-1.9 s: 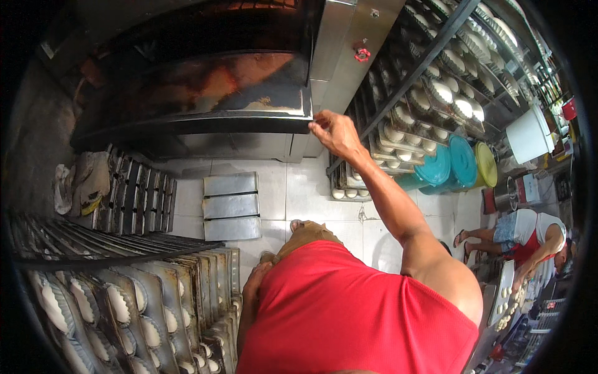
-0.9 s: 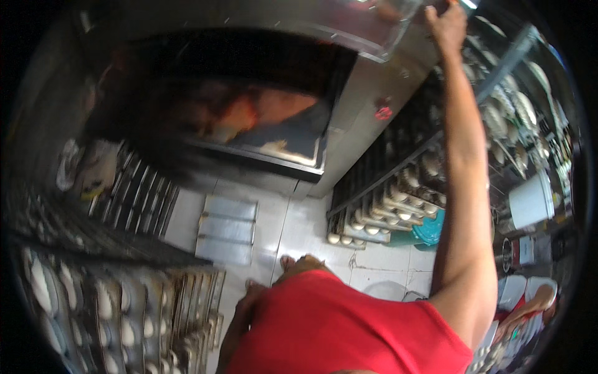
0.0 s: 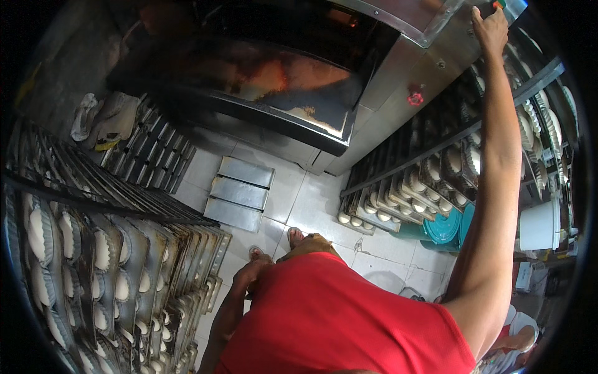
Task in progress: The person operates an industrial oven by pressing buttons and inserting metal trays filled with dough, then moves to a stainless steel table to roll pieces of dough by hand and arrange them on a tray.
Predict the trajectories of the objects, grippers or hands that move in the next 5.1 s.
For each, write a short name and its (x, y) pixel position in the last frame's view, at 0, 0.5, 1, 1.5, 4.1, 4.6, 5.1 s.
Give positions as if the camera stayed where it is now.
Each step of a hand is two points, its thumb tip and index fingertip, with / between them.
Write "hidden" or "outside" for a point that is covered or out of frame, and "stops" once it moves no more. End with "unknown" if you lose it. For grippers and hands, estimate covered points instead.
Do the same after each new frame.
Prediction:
left hand: (268, 268)/(269, 270) (457, 333)/(483, 293) (503, 352)/(498, 317) (481, 358)/(497, 324) (266, 233)/(261, 238) (220, 183)/(214, 186) (222, 182)/(219, 187)

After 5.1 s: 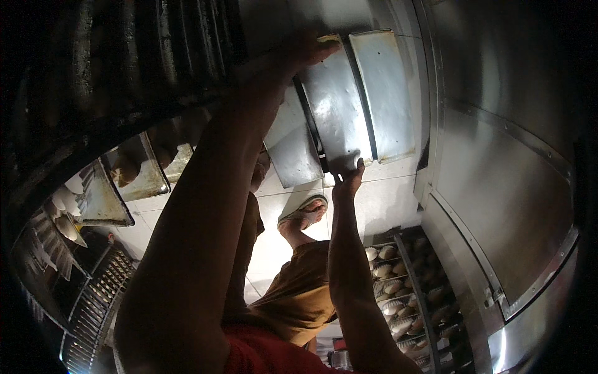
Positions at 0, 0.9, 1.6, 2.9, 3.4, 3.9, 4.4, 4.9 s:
lidded triple loaf pan: (334, 105) (322, 335) hidden hidden hidden hidden hidden hidden
left hand: (337, 48)/(321, 47) (373, 292)/(317, 237) unknown
right hand: (361, 163)/(353, 157) (327, 335)/(328, 324) outside unknown

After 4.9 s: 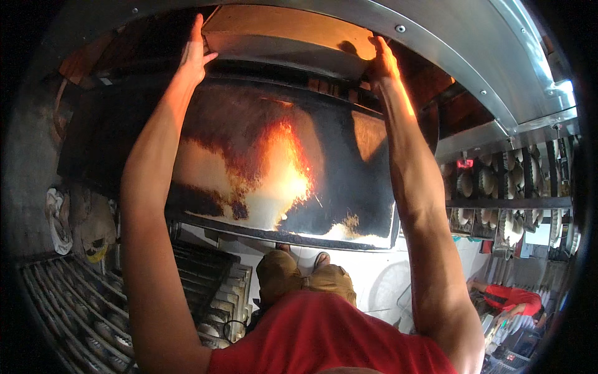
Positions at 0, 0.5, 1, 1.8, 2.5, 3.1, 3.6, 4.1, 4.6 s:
lidded triple loaf pan: (285, 28) (302, 27) (242, 33) stops
lidded triple loaf pan: (250, 240) (250, 240) (250, 240) (250, 240) (242, 236) (261, 277) outside outside (310, 354)
left hand: (204, 18)/(201, 23) (222, 13)/(215, 19) (236, 266)/(234, 251) (252, 232)/(244, 235) (231, 208)/(223, 211) (248, 236)/(244, 243) (281, 282)/(265, 285) (296, 330)/(266, 318) (144, 223)/(160, 225)
right hand: (371, 39)/(370, 41) (378, 45)/(378, 48) (317, 299)/(308, 285) (284, 226)/(292, 226) (283, 213)/(284, 215) (328, 248)/(329, 247) (366, 313)/(359, 304) (401, 347)/(382, 329) (388, 310)/(373, 303)

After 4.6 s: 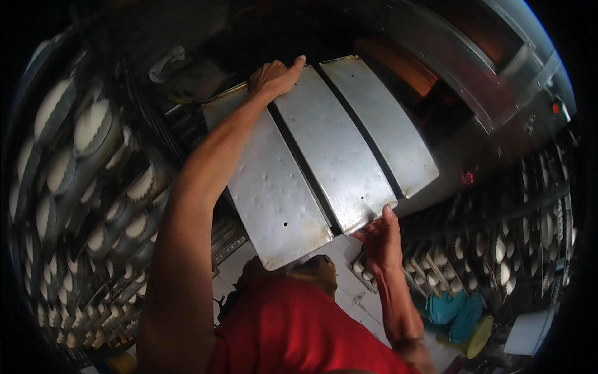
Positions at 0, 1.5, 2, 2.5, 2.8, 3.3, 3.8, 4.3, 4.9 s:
steel oven door: (308, 47) (308, 47) (308, 47) (308, 47) (308, 47) (308, 47) (308, 47) (328, 90) (385, 61)
lidded triple loaf pan: (332, 150) (302, 51) (293, 33) (297, 34) (308, 39) (323, 45) (317, 32) stops
left hand: (303, 58)/(285, 82) (281, 18)/(274, 18) (236, 21)/(236, 39) (258, 13)/(259, 30) (275, 14)/(278, 28) (293, 25)/(296, 31) (186, 44)/(187, 43) (284, 126)/(296, 126) (299, 44)/(308, 58)
right hand: (388, 207)/(374, 213) (337, 46)/(331, 50) (315, 50)/(306, 63) (333, 44)/(325, 50) (346, 47)/(343, 49) (359, 54)/(356, 57) (294, 73)/(300, 70) (378, 148)/(384, 131) (541, 122)/(560, 125)

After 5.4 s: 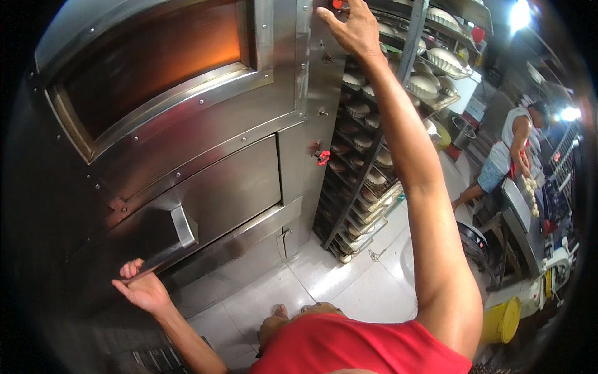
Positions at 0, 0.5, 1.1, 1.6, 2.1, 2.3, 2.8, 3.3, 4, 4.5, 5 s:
left hand: (112, 279)/(126, 277) (250, 278)/(266, 278) (410, 311)/(411, 312) (535, 280)/(540, 273) (483, 239)/(476, 241) (405, 197)/(403, 208) (299, 116)/(302, 125) (290, 121)/(283, 121) (460, 296)/(450, 301) (504, 284)/(498, 293) (557, 263)/(559, 258)
right hand: (323, 10)/outside (345, 8)/outside (368, 339)/(367, 339) (391, 330)/(387, 337) (427, 315)/(428, 319) (430, 294)/(431, 297) (415, 299)/(418, 301) (406, 283)/(408, 285) (423, 326)/(418, 329) (449, 323)/(440, 330) (463, 335)/(455, 339)

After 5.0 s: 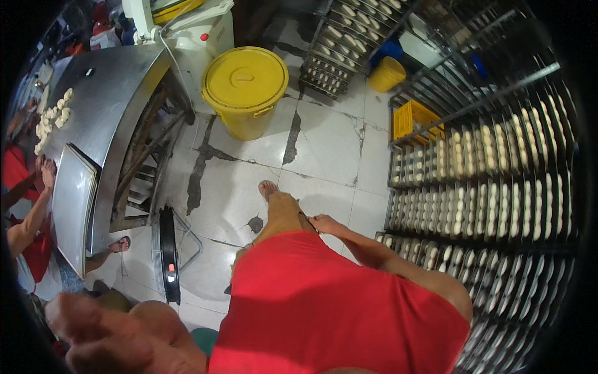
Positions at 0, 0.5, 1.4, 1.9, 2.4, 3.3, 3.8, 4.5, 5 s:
piece of dough: hidden hidden (58, 122) (77, 127) (98, 114) (93, 124) (103, 138) stops
piece of dough: hidden hidden (63, 117) (81, 120) (110, 96) (120, 77) (130, 78) (118, 82) (128, 77)
left hand: outside/(162, 364) (100, 121)/(68, 103) (127, 154)/(122, 156) (101, 129)/(90, 133) (102, 121)/(97, 117) (97, 122)/(92, 126) (104, 110)/(96, 113) (108, 114)/(96, 118) (100, 115)/(92, 118)
right hand: (305, 221)/(312, 228) (249, 123)/(251, 116) (69, 122)/(59, 111) (81, 124)/(79, 121) (114, 98)/(105, 96) (125, 79)/(117, 75) (108, 96)/(105, 89) (115, 88)/(111, 83) (108, 95)/(104, 88)

